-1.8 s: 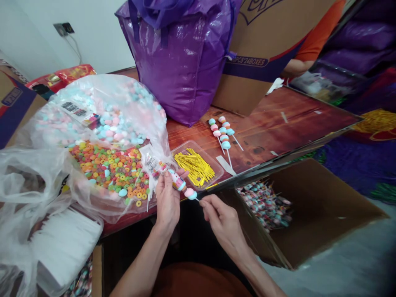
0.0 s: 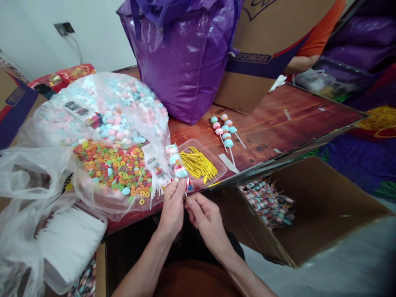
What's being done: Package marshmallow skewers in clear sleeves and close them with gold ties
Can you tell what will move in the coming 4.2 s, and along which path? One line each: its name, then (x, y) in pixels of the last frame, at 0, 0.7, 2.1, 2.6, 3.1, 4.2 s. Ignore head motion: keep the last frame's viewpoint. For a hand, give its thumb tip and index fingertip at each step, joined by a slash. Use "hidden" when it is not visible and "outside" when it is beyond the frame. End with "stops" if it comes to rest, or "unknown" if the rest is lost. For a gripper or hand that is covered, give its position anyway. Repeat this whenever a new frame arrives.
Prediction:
pastel marshmallow skewer: (178, 167) (161, 169) (185, 166) (185, 170) (187, 167) (179, 175)
clear printed sleeve: (178, 167) (161, 168) (186, 164) (186, 167) (187, 165) (178, 172)
gold twist tie: hidden hidden (174, 177) (181, 183) (190, 190) hidden
left hand: (188, 178)/(194, 183) (163, 179)/(163, 190) (181, 179)/(181, 184) (185, 183)/(183, 188) (186, 182)/(184, 188) (193, 191)/(200, 208)
right hand: (187, 196)/(189, 210) (194, 159)/(192, 162) (185, 182)/(185, 187) (190, 187)/(189, 194) (194, 185)/(186, 190) (197, 199)/(191, 200)

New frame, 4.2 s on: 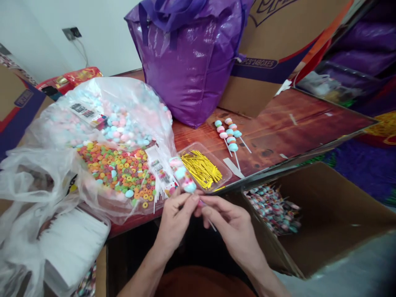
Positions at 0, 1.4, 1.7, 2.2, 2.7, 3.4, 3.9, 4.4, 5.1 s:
pastel marshmallow skewer: (232, 141) (232, 141) (232, 141) (233, 140) (231, 171) (212, 191) (194, 187) (181, 180) (170, 174)
clear printed sleeve: hidden (182, 192) (193, 191) (189, 176) (181, 171) (182, 183) (182, 180) (180, 179) (171, 175)
left hand: (199, 196)/(205, 214) (182, 182)/(179, 184) (185, 182)/(181, 185) (177, 169)/(173, 174) (168, 167)/(166, 174) (175, 173)/(173, 176) (180, 175)/(179, 174) (183, 177)/(186, 177) (185, 186)/(187, 188)
right hand: (202, 204)/(196, 205) (195, 190)/(202, 206) (213, 184)/(219, 207) (235, 155)/(236, 158) (255, 184)/(250, 188) (243, 195)/(239, 201) (219, 197)/(214, 202) (209, 201)/(205, 209) (189, 200)/(186, 206)

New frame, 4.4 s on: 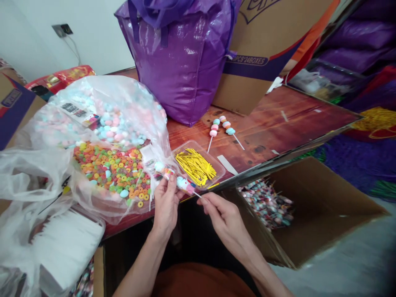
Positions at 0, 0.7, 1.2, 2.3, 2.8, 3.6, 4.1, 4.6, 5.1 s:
pastel marshmallow skewer: (174, 178) (161, 173) (143, 169) (163, 162) (165, 161) (181, 164) (177, 170) stops
clear printed sleeve: (174, 177) (165, 174) (149, 170) (165, 162) (167, 160) (184, 162) (179, 168) stops
gold twist tie: hidden hidden hidden hidden hidden (170, 177) (177, 192) (178, 189) (178, 187)
left hand: (176, 175)/(180, 175) (178, 183)/(181, 185) (159, 186)/(163, 199) (167, 178)/(161, 177) (168, 175)/(164, 176) (178, 180)/(178, 188) (178, 188)/(176, 190) (178, 186)/(177, 185) (182, 187)/(178, 186)
right hand: (202, 198)/(198, 206) (182, 197)/(180, 204) (178, 184)/(179, 197) (196, 164)/(193, 169) (201, 164)/(195, 164) (182, 182)/(183, 188) (181, 188)/(183, 195) (180, 185)/(181, 194) (186, 190)/(177, 190)

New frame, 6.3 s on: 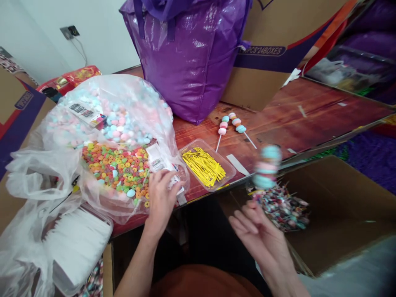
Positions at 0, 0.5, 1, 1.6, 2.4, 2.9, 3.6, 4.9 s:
pastel marshmallow skewer: (237, 123) (237, 123) (237, 123) (237, 123) (239, 145) (217, 182) (218, 181) (194, 190)
clear printed sleeve: hidden (170, 184) (181, 187) (194, 176) (173, 173) (173, 173) (173, 174) (172, 179)
left hand: (182, 183)/(182, 177) (166, 173)/(169, 174) (172, 184)/(179, 185) (181, 169)/(175, 176) (158, 167)/(158, 171) (157, 169)/(157, 173) (158, 169)/(158, 174) (171, 172)/(172, 174)
right hand: (253, 204)/(247, 205) (191, 196)/(187, 190) (187, 186)/(190, 194) (211, 171)/(220, 192) (263, 164)/(260, 167) (252, 194)/(246, 197) (252, 196)/(248, 198) (225, 203)/(221, 209)

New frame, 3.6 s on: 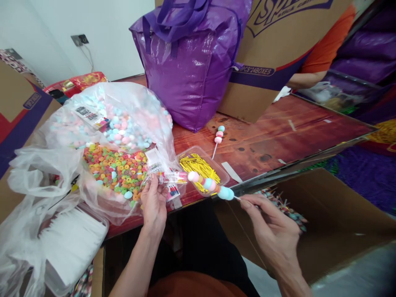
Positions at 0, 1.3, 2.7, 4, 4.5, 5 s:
pastel marshmallow skewer: (212, 186) (189, 193) (183, 195) (177, 191) stops
clear printed sleeve: (171, 177) (169, 182) (168, 177) (162, 171) (162, 172) (158, 171)
left hand: (156, 172)/(156, 176) (168, 174)/(170, 177) (174, 177)/(177, 182) (161, 161)/(172, 168) (168, 169)/(177, 178) (151, 161)/(164, 166)
right hand: (243, 201)/(239, 203) (218, 207)/(214, 213) (205, 218)/(202, 224) (196, 210)/(194, 221) (195, 213)/(193, 218) (199, 213)/(196, 221)

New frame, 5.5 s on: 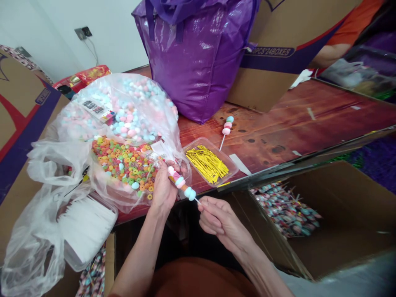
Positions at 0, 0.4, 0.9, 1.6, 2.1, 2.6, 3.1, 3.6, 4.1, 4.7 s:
pastel marshmallow skewer: (182, 184) (180, 184) (182, 184) (182, 175) (180, 182) (180, 180) (178, 179) (174, 171) (174, 164) (175, 162)
clear printed sleeve: (166, 165) (165, 164) (171, 165) (175, 162) (174, 168) (172, 169) (173, 170) (172, 168) (174, 164) (175, 164)
left hand: (163, 156)/(173, 165) (162, 159)/(171, 166) (171, 160)/(179, 169) (179, 165)/(190, 171) (170, 162)/(178, 164) (173, 164)/(180, 169) (176, 165)/(179, 170) (176, 169)/(183, 169) (181, 179)/(184, 191) (186, 188)/(184, 200)
right hand: (200, 200)/(201, 211) (194, 208)/(194, 213) (194, 203)/(195, 215) (194, 194)/(192, 204) (192, 197)/(191, 209) (192, 197)/(191, 207) (189, 197)/(188, 206) (188, 201)/(189, 213) (189, 199)/(187, 208) (188, 195)/(186, 206)

